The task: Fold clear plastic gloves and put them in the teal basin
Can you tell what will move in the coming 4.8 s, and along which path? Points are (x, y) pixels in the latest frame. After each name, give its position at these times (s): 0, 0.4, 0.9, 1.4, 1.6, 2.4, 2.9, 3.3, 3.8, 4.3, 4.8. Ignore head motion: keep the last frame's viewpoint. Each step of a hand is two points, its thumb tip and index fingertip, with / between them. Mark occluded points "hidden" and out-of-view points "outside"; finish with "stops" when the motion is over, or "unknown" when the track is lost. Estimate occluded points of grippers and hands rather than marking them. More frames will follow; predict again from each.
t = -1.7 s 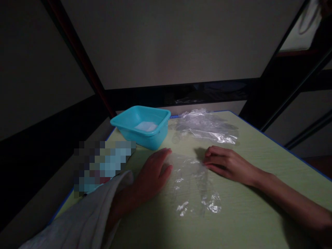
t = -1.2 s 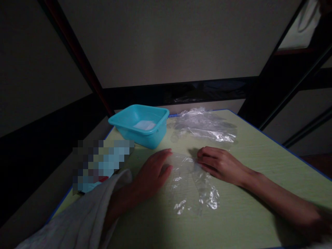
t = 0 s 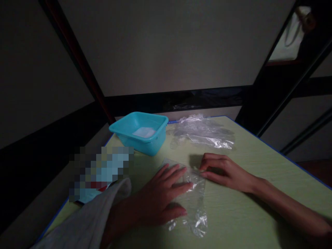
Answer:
clear plastic glove: (189, 196) (188, 200) (185, 197) (184, 192) (186, 189) (187, 185) (185, 181) (185, 182) (185, 182) (185, 182) (187, 179)
left hand: (186, 217)/(194, 186) (181, 227)/(191, 190) (170, 178)/(176, 171) (164, 170)/(169, 162) (164, 170)/(168, 164) (166, 175)/(173, 171) (185, 222)/(197, 203) (175, 210)/(186, 209) (177, 205)/(187, 209) (178, 203)/(186, 209) (173, 184)/(183, 180)
right hand: (202, 177)/(201, 177) (200, 181)/(199, 176) (202, 183)/(207, 188) (202, 189)/(189, 169) (209, 201)/(192, 169) (209, 200)/(190, 160) (207, 207)/(186, 173) (211, 203)/(204, 196) (219, 199)/(222, 210) (217, 196)/(223, 209) (219, 192)/(213, 198)

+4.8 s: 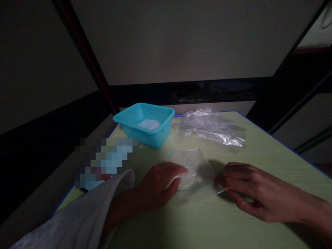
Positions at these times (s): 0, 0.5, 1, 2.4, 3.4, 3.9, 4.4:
left hand: (178, 179)/(188, 175) (178, 174)/(185, 176) (180, 172)/(187, 176) (178, 171)/(177, 172) (166, 192)/(174, 163) (167, 192)/(171, 154) (167, 192)/(171, 155)
right hand: (228, 191)/(220, 197) (222, 189)/(212, 188) (221, 178)/(219, 184) (208, 161)/(214, 166) (207, 165)/(212, 163) (208, 164)/(211, 158) (212, 196)/(195, 162)

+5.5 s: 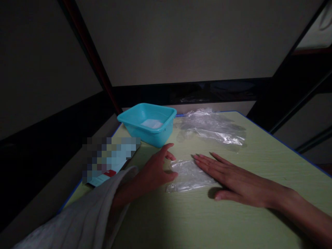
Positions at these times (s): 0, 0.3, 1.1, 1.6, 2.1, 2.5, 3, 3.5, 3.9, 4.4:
left hand: (172, 173)/(173, 147) (169, 167)/(173, 149) (172, 165)/(176, 152) (196, 199)/(195, 168) (193, 204)/(203, 180) (188, 206)/(198, 181) (187, 208)/(196, 178) (183, 190)/(190, 163) (181, 187)/(188, 163) (182, 184)/(186, 160)

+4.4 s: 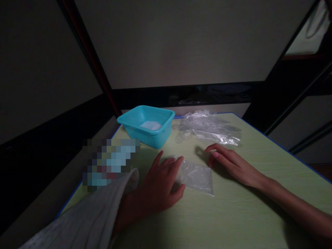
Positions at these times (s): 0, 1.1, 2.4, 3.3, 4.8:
left hand: (180, 183)/(184, 160) (195, 212)/(201, 179) (187, 189)/(182, 157) (185, 199)/(186, 198) (177, 177)/(178, 180)
right hand: (211, 152)/(205, 156) (208, 169)/(203, 174) (199, 192)/(189, 165) (205, 201)/(210, 210) (202, 181)/(205, 187)

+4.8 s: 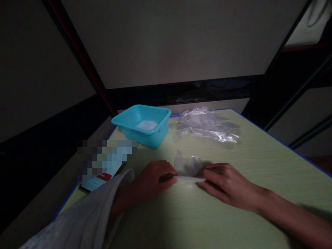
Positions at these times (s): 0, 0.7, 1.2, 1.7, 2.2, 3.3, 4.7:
clear plastic glove: (189, 170) (187, 166) (184, 166) (181, 167) (185, 169) (188, 166) (193, 179)
left hand: (174, 177)/(176, 181) (174, 168)/(172, 153) (174, 167)/(173, 151) (178, 175)/(179, 156) (187, 193)/(184, 163) (182, 188)/(186, 165) (179, 170)/(178, 185)
right hand: (199, 181)/(202, 187) (197, 164)/(195, 156) (188, 210)/(178, 165) (189, 205)/(179, 161) (190, 204)/(181, 161) (195, 177)/(194, 180) (194, 166)/(203, 171)

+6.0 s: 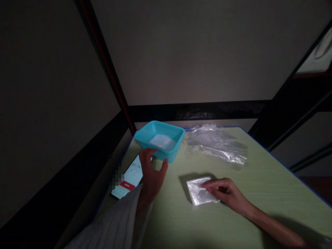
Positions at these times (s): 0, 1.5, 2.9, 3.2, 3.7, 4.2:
clear plastic glove: (201, 191) (204, 153) (183, 159) (182, 162) stops
teal plastic basin: (160, 140) (193, 159) (196, 162) stops
left hand: (164, 159)/(157, 153) (172, 164)/(172, 163) (175, 166)/(172, 166) stops
right hand: (205, 189)/(200, 190) (211, 147)/(204, 131) (185, 163)/(175, 157) (185, 162)/(176, 158) (183, 174)/(177, 169) (185, 172)/(180, 163)

